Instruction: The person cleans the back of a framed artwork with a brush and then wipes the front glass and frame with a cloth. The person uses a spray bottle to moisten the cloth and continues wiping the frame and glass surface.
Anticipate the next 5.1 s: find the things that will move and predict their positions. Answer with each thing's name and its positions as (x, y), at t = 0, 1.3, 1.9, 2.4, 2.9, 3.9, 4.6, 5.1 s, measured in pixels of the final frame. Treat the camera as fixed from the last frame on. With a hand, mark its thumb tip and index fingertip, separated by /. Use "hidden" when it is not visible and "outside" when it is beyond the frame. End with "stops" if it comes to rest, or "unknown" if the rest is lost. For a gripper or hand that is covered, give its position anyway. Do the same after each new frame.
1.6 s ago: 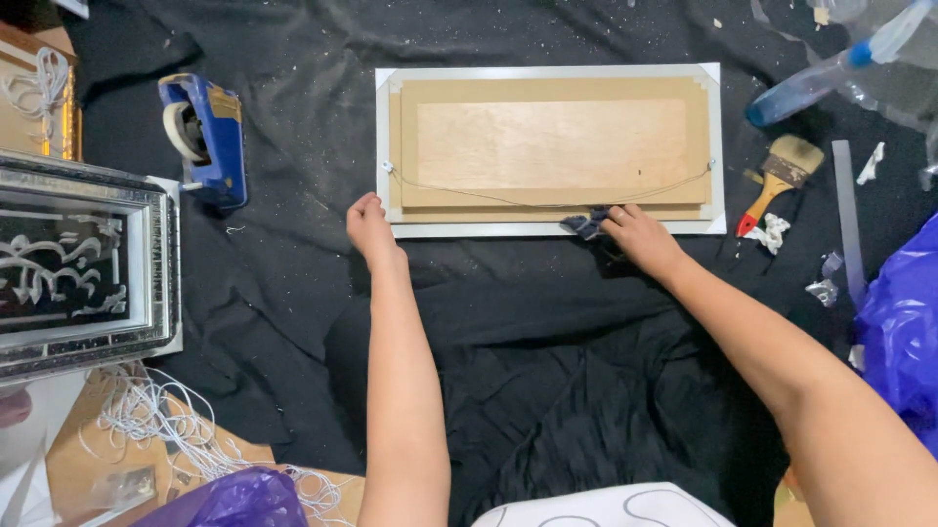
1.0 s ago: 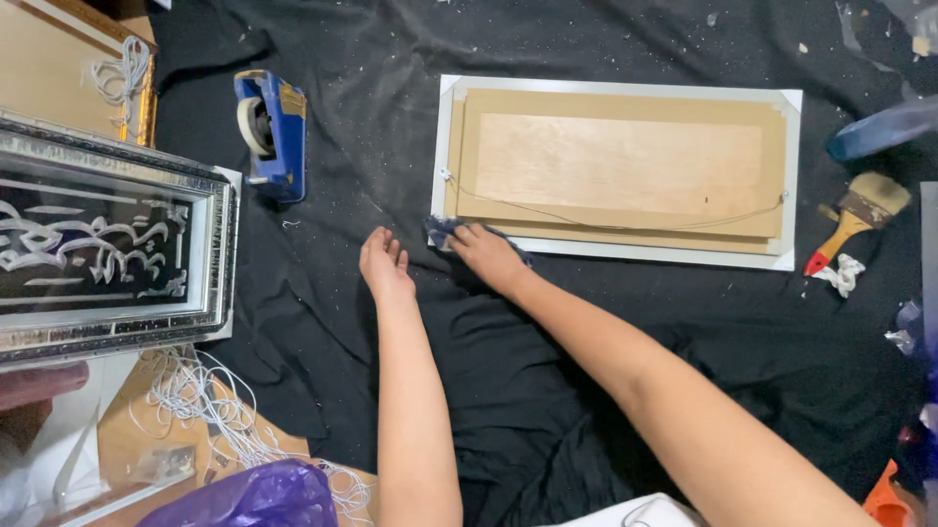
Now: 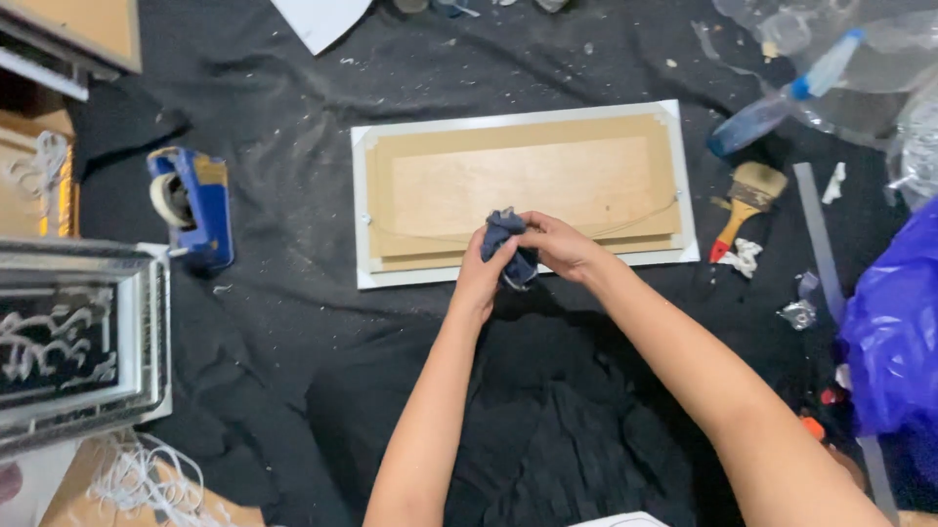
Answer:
dark blue cloth: (507, 240) (478, 244) (480, 244) (483, 244) (484, 243) (532, 250) (496, 261) (533, 262)
clear spray bottle with blue nozzle: (777, 107) (578, 286) (568, 288) (593, 271) (761, 118) (769, 127) stops
left hand: (515, 236)/(497, 220) (467, 236)/(469, 231) (473, 235)/(472, 233) (469, 234)/(471, 232) (466, 237)/(474, 231) (484, 251)/(461, 234) (400, 245)/(401, 244) (373, 246)/(378, 244)
right hand: (510, 240)/(509, 226) (522, 261)/(527, 252) (512, 262)/(519, 256) (544, 243)/(546, 233) (779, 80)/(817, 66) (536, 242)/(535, 226) (508, 274)/(500, 269) (556, 272)/(546, 269)

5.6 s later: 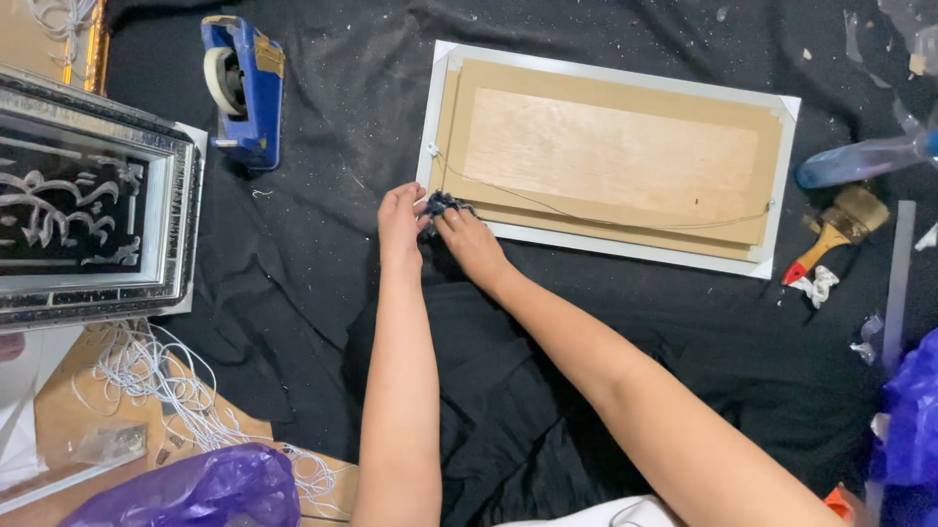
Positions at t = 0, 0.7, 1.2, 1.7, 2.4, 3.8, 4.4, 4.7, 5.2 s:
dark blue cloth: (443, 208) (425, 209) (475, 216) (600, 235) (732, 248) (740, 219) (747, 186) (757, 129) (754, 152)
left hand: (412, 189)/(418, 186) (387, 191)/(401, 195) (399, 185)/(397, 191) (416, 190)/(410, 187) (540, 214)/(536, 200) (547, 219)/(555, 191) (576, 211)/(577, 179) (580, 164)/(566, 130) (594, 163)/(572, 128)
right hand: (447, 230)/(439, 223) (435, 225)/(429, 220) (480, 228)/(480, 226) (617, 251)/(608, 248) (752, 242)/(742, 244) (761, 207)/(767, 201) (756, 182)/(763, 172) (765, 128)/(776, 116) (768, 148)/(773, 142)

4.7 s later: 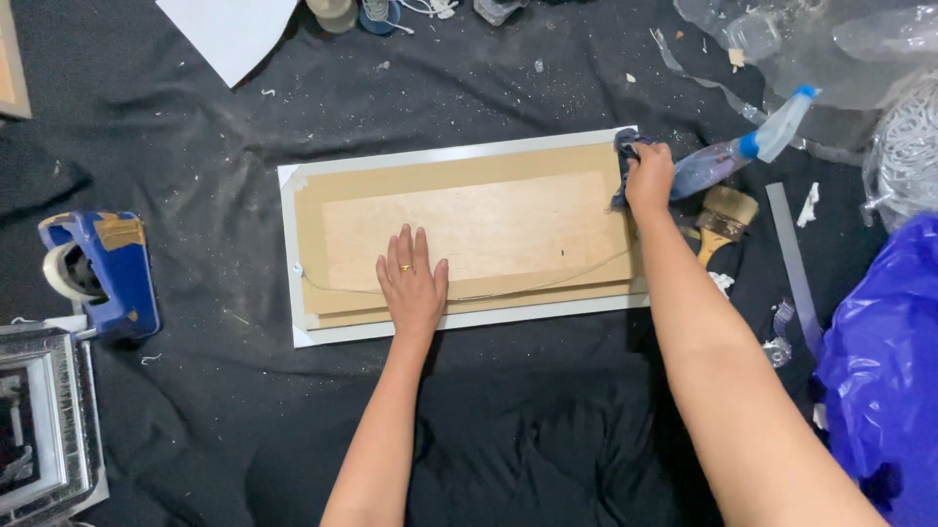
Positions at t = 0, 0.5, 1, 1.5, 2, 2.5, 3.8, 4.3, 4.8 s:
dark blue cloth: (624, 161) (630, 182) (644, 162) (516, 128) (477, 143) (475, 145) (289, 217) (299, 204) (284, 258)
left hand: (445, 259)/(421, 232) (462, 251)/(432, 223) (465, 256)/(433, 222) (473, 264)/(436, 218) (472, 266)/(436, 219) (410, 279)/(371, 231) (406, 279)/(374, 235) (407, 279)/(376, 236) (388, 290)/(368, 248)
right hand: (631, 158)/(636, 145) (640, 175)/(645, 168) (656, 167)/(658, 151) (531, 148)/(526, 139) (489, 160)/(480, 144) (488, 157)/(485, 147) (308, 219)/(304, 230) (302, 200)/(305, 209) (295, 268)/(301, 274)

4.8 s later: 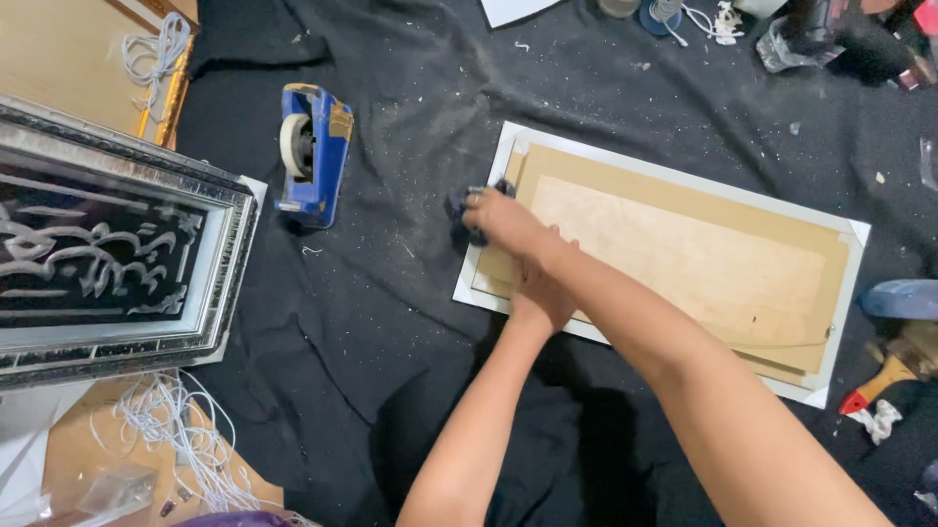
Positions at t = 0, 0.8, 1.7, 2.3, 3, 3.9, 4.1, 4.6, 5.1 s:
dark blue cloth: (469, 209) (600, 228) (652, 201) (577, 234) (798, 318) (717, 317) (569, 276) (689, 274) (585, 202)
left hand: (583, 285)/(574, 236) (583, 320)/(582, 303) (562, 300)/(541, 259) (536, 275)/(521, 244) (516, 268)/(501, 251) (505, 269)/(496, 259) (489, 270)/(481, 261) (495, 267)/(483, 255) (546, 262)/(529, 245)
right hand: (474, 222)/(477, 230) (596, 252)/(584, 231) (637, 190)/(634, 210) (561, 258)/(562, 230) (788, 326)/(801, 309) (692, 333)/(712, 306) (554, 297)/(556, 269) (691, 286)/(682, 263) (549, 225)/(554, 199)

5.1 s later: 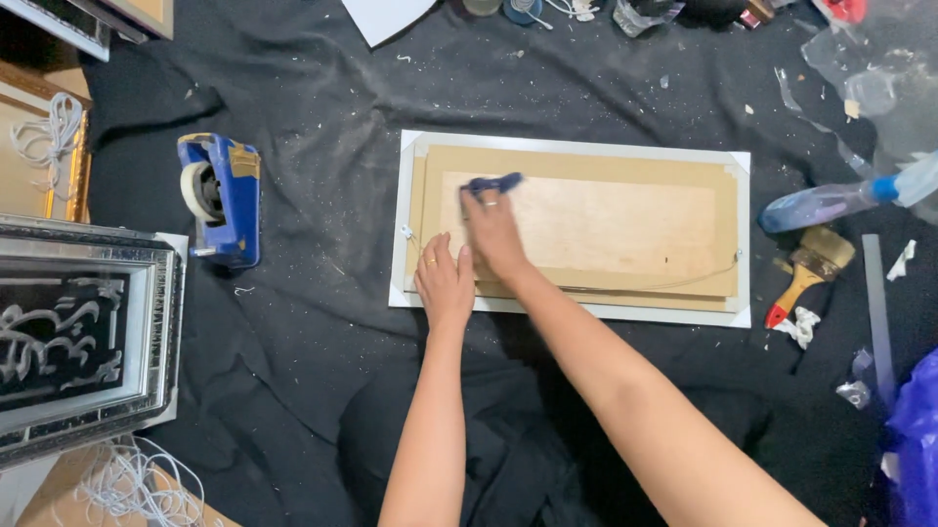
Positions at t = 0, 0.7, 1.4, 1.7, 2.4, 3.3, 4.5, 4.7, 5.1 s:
white picture frame with tan wooden backing: (573, 225) (573, 225) (573, 225) (573, 225) (573, 225) (586, 251) (569, 230) (578, 226) (587, 238)
dark blue cloth: (491, 186) (674, 178) (697, 228) (605, 230) (409, 223) (562, 310) (742, 295) (770, 297) (812, 300)
left hand: (465, 249)/(449, 237) (495, 263)/(454, 235) (422, 257)/(423, 246) (344, 289)/(345, 276) (368, 274)/(374, 265) (398, 272)/(395, 267) (395, 272)/(391, 286) (388, 265)/(382, 281) (364, 272)/(356, 286)
right hand: (464, 215)/(462, 190) (658, 163)/(664, 171) (688, 247)/(690, 219) (583, 248)/(588, 223) (413, 247)/(405, 224) (572, 303)/(558, 290) (772, 264)/(769, 273) (807, 271)/(804, 262) (861, 279)/(855, 272)

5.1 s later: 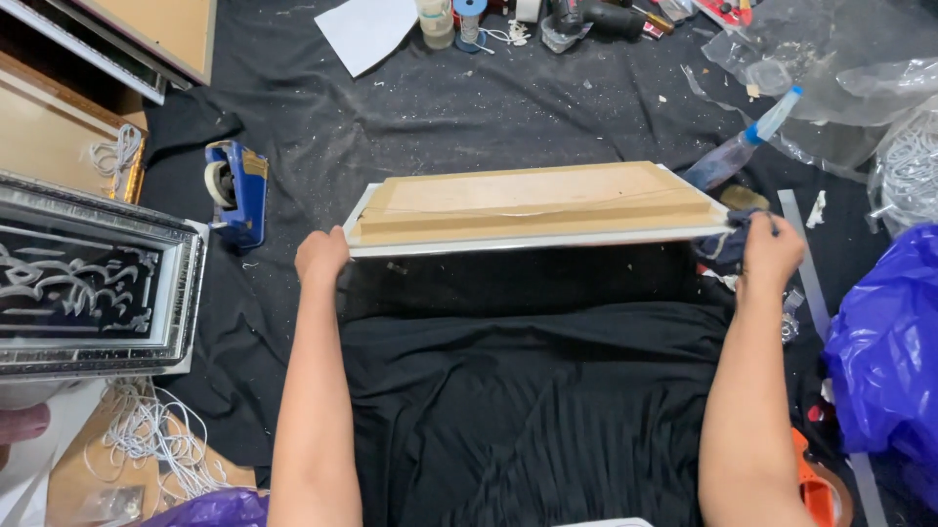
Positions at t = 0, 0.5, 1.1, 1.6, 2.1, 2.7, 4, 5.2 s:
white picture frame with tan wooden backing: (525, 202) (538, 167) (532, 147) (534, 153) (523, 155) (524, 152) (534, 161) (530, 149)
dark blue cloth: (728, 240) (735, 179) (534, 153) (417, 155) (630, 159) (534, 134) (394, 170) (704, 134)
left hand: (333, 229)/(332, 248) (338, 194)/(334, 186) (327, 180)/(327, 177) (331, 189)/(330, 182) (331, 189)/(331, 182) (329, 181)/(327, 176) (343, 185)/(338, 182) (329, 181)/(328, 176)
right hand: (760, 213)/(760, 211) (777, 131)/(769, 143) (492, 150)/(490, 134) (415, 179)/(409, 160) (662, 150)/(666, 134) (544, 171)/(528, 142) (332, 191)/(335, 176) (709, 138)/(709, 127)

